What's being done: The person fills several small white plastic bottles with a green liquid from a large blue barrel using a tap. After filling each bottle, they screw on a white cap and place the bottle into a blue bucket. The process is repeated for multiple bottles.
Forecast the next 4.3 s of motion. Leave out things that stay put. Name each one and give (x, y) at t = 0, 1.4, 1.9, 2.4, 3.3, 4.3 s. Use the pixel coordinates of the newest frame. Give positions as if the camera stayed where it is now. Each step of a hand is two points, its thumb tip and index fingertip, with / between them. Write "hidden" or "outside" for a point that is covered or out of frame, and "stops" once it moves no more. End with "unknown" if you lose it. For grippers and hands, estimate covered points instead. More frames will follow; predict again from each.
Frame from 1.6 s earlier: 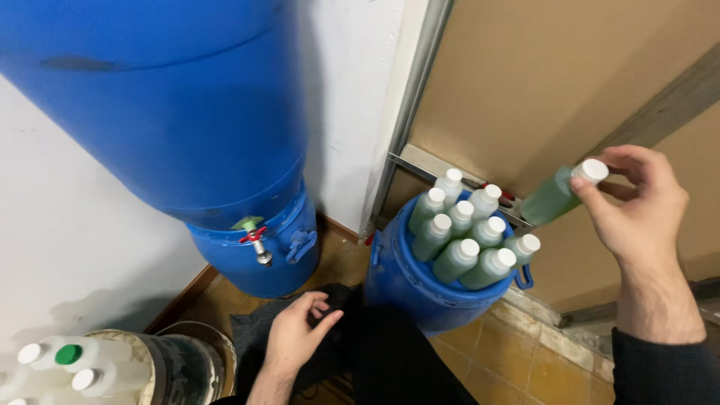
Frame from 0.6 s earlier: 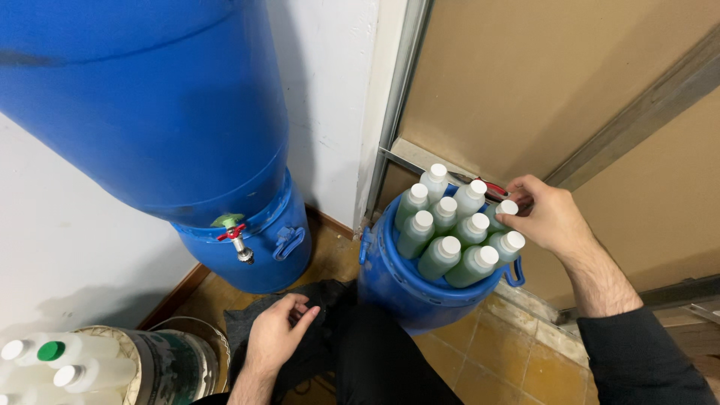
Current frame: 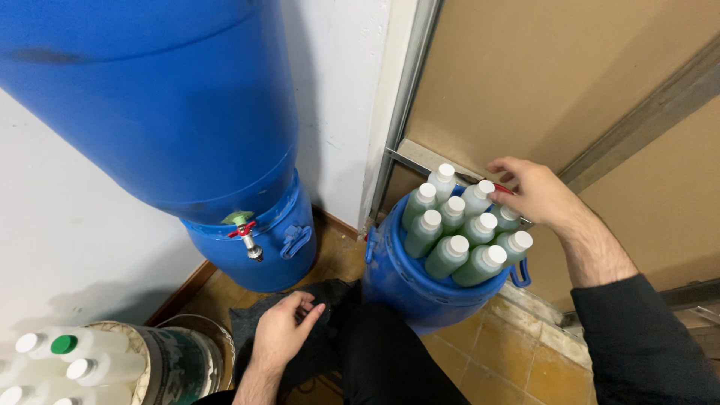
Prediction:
small white plastic bottle: (477, 198) (299, 285) (298, 290) (305, 291) (298, 273) (269, 266)
white bottle cap: (486, 187) hidden (324, 264) (332, 265) hidden hidden
left hand: (322, 308)/(313, 303) (316, 299)/(296, 274) (312, 312)/(303, 280) (316, 312)/(309, 285) (315, 292)/(293, 259) (262, 235)/(238, 241)
right hand: (490, 196)/(489, 172) (289, 257)/(304, 252) (319, 275)/(303, 241) (317, 281)/(298, 240) (278, 290)/(298, 258) (258, 290)/(270, 263)

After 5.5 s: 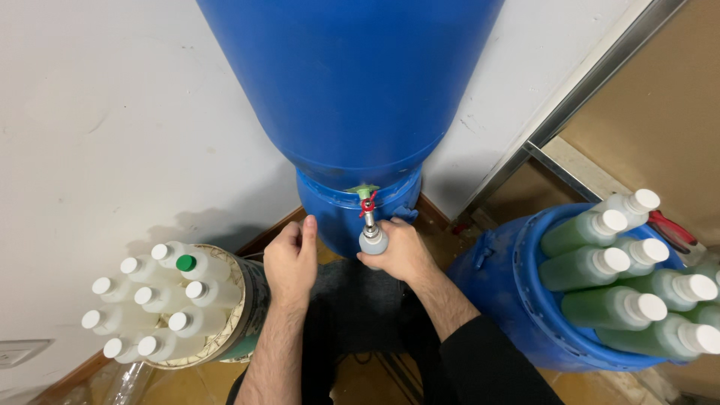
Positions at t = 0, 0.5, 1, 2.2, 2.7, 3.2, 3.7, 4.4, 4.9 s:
left hand: (310, 217)/(307, 250) (342, 271)/(341, 265) (345, 272)/(342, 258) (345, 274)/(342, 258) (346, 256)/(346, 246) (347, 243)/(346, 233) (345, 243)/(344, 228) (346, 242)/(345, 230) (346, 231)/(346, 224)

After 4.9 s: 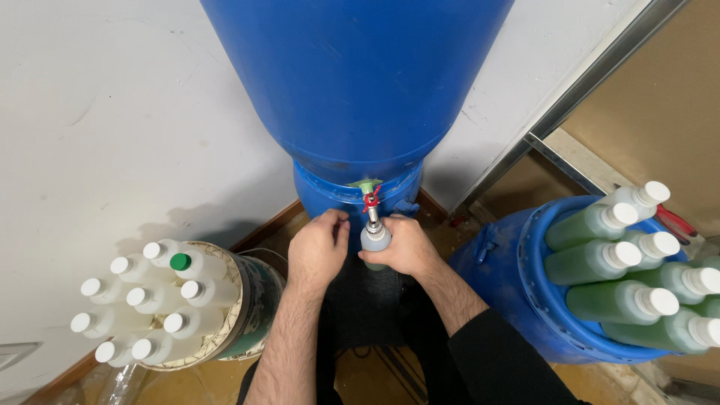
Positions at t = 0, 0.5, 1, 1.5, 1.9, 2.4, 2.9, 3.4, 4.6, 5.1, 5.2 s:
left hand: (346, 227)/(346, 220) (342, 203)/(345, 200) (371, 212)/(371, 188) stops

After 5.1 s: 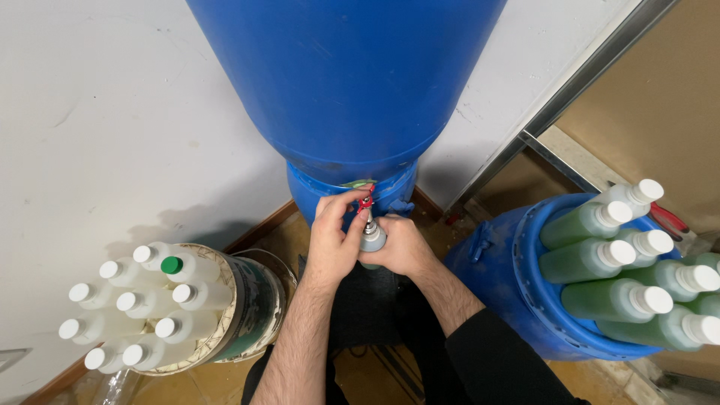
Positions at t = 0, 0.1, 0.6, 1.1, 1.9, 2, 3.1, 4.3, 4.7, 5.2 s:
small white plastic bottle: (372, 242) (372, 242) (372, 243) (372, 242) (371, 243) (371, 243) (370, 243) (400, 255) (399, 275) (392, 277)
left hand: (366, 209)/(369, 192) (366, 209)/(369, 192) (365, 210)/(368, 191) (365, 209)/(365, 189) (366, 209)/(363, 189) (366, 208)/(363, 189) (362, 203)/(367, 187) (395, 304)/(372, 281) (411, 296)/(390, 268) (410, 295)/(386, 266)
right hand: (352, 260)/(371, 238) (352, 260)/(371, 239) (351, 260)/(370, 239) (351, 259)/(370, 239) (351, 261)/(369, 238) (351, 260)/(369, 237) (351, 261)/(368, 239) (387, 273)/(393, 250) (385, 301)/(387, 262) (431, 244)/(416, 241)

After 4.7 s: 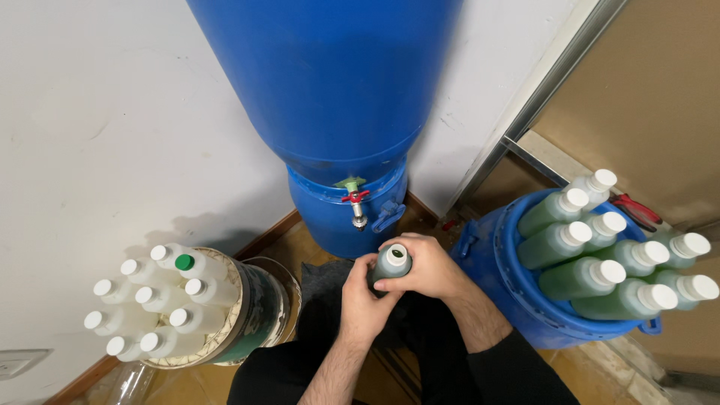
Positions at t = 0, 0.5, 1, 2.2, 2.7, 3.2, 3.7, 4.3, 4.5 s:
small white plastic bottle: (390, 267) (385, 269) (381, 268) (374, 262) (376, 263) (371, 263) (390, 266) (686, 181) (661, 197)
white bottle cap: hidden hidden (394, 246) (376, 244) (376, 245) (373, 245) (402, 249) outside (699, 173)
left hand: (403, 286)/(383, 261) (401, 285)/(378, 259) (398, 284)/(376, 261) (392, 279)/(367, 257) (395, 280)/(370, 257) (391, 279)/(368, 256) (412, 283)/(386, 253) (431, 280)/(422, 256) (432, 275)/(426, 257)
right hand: (378, 289)/(379, 255) (418, 236)/(404, 234) (390, 262)/(387, 232) (398, 243)/(390, 222) (371, 262)/(379, 222) (367, 259)/(370, 227) (396, 266)/(399, 234) (712, 165)/outside (678, 185)/(704, 155)

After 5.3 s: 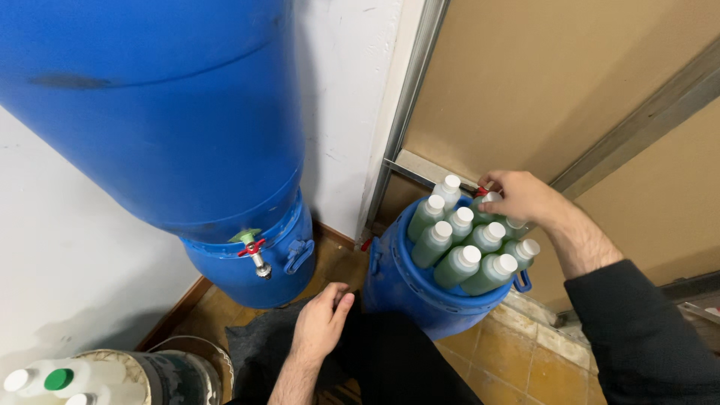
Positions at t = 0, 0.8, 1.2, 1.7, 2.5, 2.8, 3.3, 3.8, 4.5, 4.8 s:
small white plastic bottle: (446, 192) (433, 149) (332, 273) (335, 292) (341, 289) (330, 282) (324, 274) (294, 304) (278, 288) (276, 289)
white bottle cap: (452, 180) (454, 144) (344, 241) (347, 244) (353, 249) hidden hidden hidden hidden hidden
left hand: (350, 295)/(347, 290) (354, 297)/(345, 283) (347, 295)/(316, 266) (349, 323)/(333, 299) (346, 319)/(333, 290) (342, 309)/(322, 285) (329, 311)/(305, 277) (255, 257)/(236, 252) (262, 244)/(244, 267) (261, 245)/(243, 269)
right hand: (480, 207)/(481, 184) (443, 160)/(444, 126) (335, 255)/(331, 235) (327, 256)/(320, 240) (350, 261)/(337, 241) (371, 218)/(355, 222) (308, 287)/(313, 253) (284, 323)/(280, 287) (264, 311)/(271, 278) (261, 312)/(271, 279)

